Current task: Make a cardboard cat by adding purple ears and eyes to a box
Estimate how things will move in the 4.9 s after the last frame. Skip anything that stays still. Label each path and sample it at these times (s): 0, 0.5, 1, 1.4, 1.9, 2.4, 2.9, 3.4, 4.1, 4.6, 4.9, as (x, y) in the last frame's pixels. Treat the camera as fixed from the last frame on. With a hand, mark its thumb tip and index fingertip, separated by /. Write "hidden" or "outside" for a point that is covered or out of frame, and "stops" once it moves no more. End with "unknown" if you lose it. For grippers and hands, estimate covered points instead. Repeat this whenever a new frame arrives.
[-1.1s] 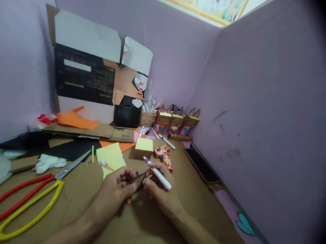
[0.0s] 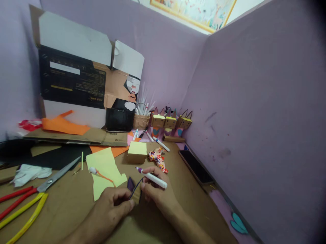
white marker with purple tip: (152, 178) (161, 176) (159, 179) (161, 177) (157, 184) (157, 183) (154, 186) (156, 182) (155, 180) (152, 187) (155, 179)
cardboard triangle ear with dark outline: (137, 190) (131, 187) stops
left hand: (135, 201)/(127, 212) (132, 194)/(122, 206) (132, 193)/(123, 204) (128, 196)/(123, 206) (128, 194)/(122, 206) (128, 194)/(123, 206) (127, 195)/(123, 207) stops
right hand: (141, 184)/(143, 174) (158, 171)/(151, 172) (152, 176)/(150, 178) (155, 173)/(152, 176) (149, 181)/(146, 180) (148, 180)/(144, 177) (146, 185)/(141, 183) (147, 180)/(143, 180) (147, 178)/(144, 178) (144, 183)/(140, 189) (148, 176)/(145, 176)

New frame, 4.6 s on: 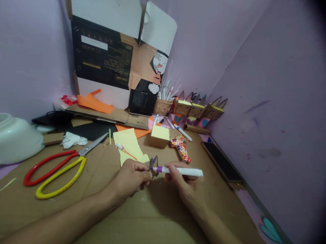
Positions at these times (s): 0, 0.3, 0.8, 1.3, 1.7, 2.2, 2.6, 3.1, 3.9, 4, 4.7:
white marker with purple tip: (179, 171) (182, 165) (182, 164) (183, 166) (182, 167) (183, 165) (183, 167) (182, 168) (181, 166) (181, 166) (179, 170)
right hand: (170, 166)/(165, 170) (174, 160)/(170, 160) (174, 160)/(171, 159) (174, 161)/(169, 163) (174, 161)/(169, 166) (175, 160)/(171, 161) (174, 162)/(169, 167) (175, 163)/(170, 169) (173, 161)/(169, 163) (173, 161)/(168, 163) (171, 165)/(166, 171)

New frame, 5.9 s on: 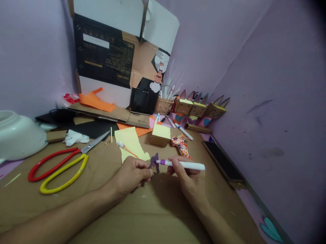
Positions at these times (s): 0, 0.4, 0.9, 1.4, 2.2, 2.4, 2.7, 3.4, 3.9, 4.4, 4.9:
right hand: (173, 160)/(169, 162) (173, 160)/(169, 165) (174, 161)/(169, 166) (175, 160)/(171, 164) (174, 161)/(169, 166) (175, 160)/(170, 165) (174, 161)/(169, 166) (175, 160)/(170, 166) (173, 163)/(169, 169) (173, 163)/(168, 167) (174, 162)/(169, 164)

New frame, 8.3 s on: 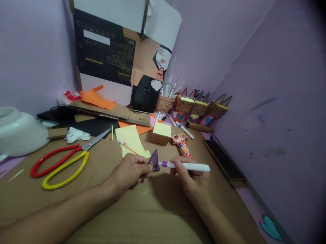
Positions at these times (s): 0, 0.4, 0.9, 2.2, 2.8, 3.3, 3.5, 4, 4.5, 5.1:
white marker with purple tip: (184, 166) (182, 166) (181, 168) (172, 168) (178, 173) (170, 180) (169, 181) stops
cardboard triangle ear with dark outline: (154, 161) (154, 161) (154, 160) (157, 170) (148, 173) stops
left hand: (154, 167)/(150, 176) (154, 167)/(149, 175) (154, 166)/(150, 175) (157, 167)/(155, 171) (148, 168)/(147, 171) (147, 169)/(147, 172) stops
right hand: (174, 162)/(170, 165) (173, 162)/(169, 165) (172, 164)/(167, 168) (159, 176)/(161, 165) (168, 169)/(164, 173) (160, 179)/(156, 179) (159, 180)/(155, 181) stops

